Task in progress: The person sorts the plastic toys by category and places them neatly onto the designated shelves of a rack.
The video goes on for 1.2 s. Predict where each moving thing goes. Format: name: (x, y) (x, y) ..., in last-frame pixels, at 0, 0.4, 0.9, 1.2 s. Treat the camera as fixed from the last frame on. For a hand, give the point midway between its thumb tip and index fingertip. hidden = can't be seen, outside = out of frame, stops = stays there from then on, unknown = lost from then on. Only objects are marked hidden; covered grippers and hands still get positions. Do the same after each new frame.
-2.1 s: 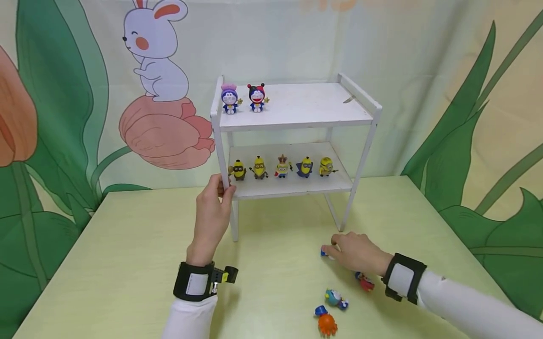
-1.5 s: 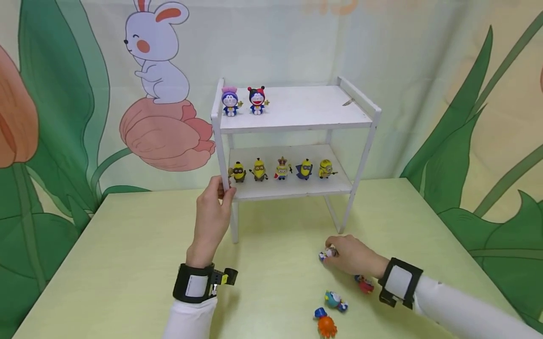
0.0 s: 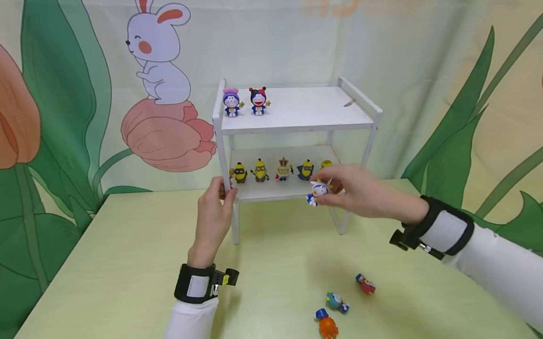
white-hooded Doraemon figure with yellow horns: (317, 193) (326, 123) (304, 94) hidden
right hand: (303, 191) (309, 129) (290, 100) unknown

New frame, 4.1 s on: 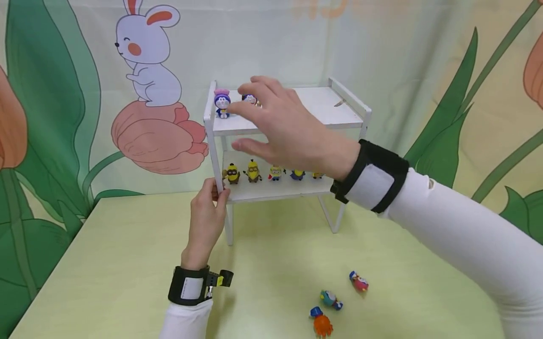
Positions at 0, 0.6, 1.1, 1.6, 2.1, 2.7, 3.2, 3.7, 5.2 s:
teal-hooded Doraemon figure: (331, 299) (331, 299) (331, 299) hidden hidden (327, 297) (327, 298) (328, 298) (322, 131)
right hand: (230, 136) (256, 218) (285, 265) (299, 283) (302, 288) (304, 289) (306, 291) (311, 287) (307, 137)

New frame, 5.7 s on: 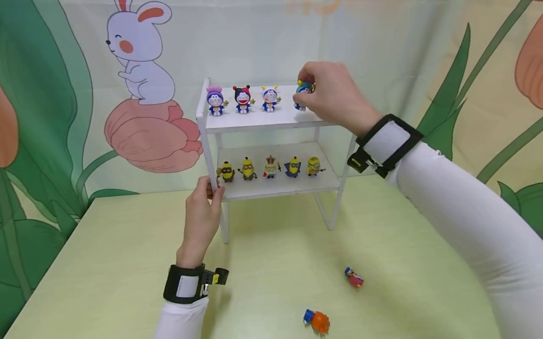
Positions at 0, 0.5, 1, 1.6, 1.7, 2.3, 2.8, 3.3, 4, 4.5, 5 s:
teal-hooded Doraemon figure: (304, 94) (296, 91) (293, 92) (292, 91) (292, 91) (296, 97) stops
right hand: (289, 100) (282, 98) (281, 100) (281, 101) (280, 100) (280, 91) (276, 100) (278, 140) (294, 222) (302, 251) (299, 290)

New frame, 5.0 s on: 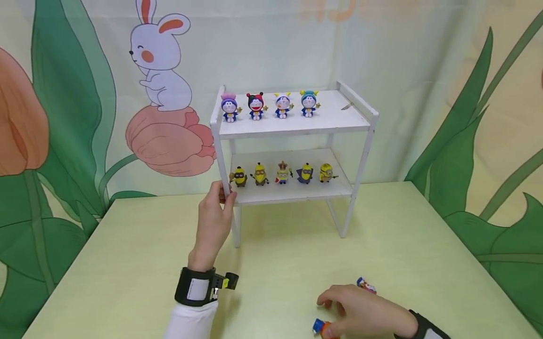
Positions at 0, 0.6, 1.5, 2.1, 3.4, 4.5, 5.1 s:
orange-hooded Doraemon figure: (323, 329) (319, 321) (320, 305) (318, 303) (311, 301) (328, 177) (336, 102)
right hand: (309, 300) (307, 307) (308, 295) (312, 287) (303, 289) (320, 177) (324, 105)

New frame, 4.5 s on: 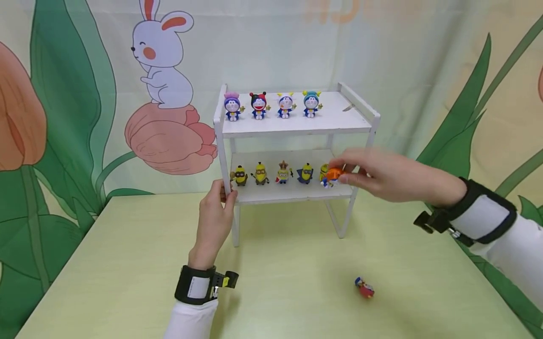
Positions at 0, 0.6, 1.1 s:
orange-hooded Doraemon figure: (332, 177) (339, 103) hidden
right hand: (322, 177) (326, 106) unknown

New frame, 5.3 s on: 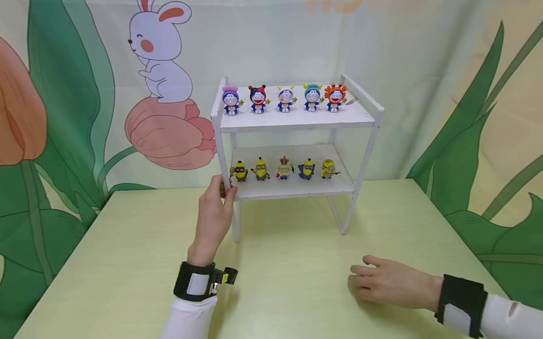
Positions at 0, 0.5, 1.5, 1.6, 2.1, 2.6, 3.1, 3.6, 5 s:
pink-hooded Doraemon figure: hidden hidden (341, 181) (344, 157) (358, 98) (360, 95) (356, 99) stops
right hand: (351, 275) (347, 263) (327, 188) (330, 168) (340, 105) (339, 100) stops

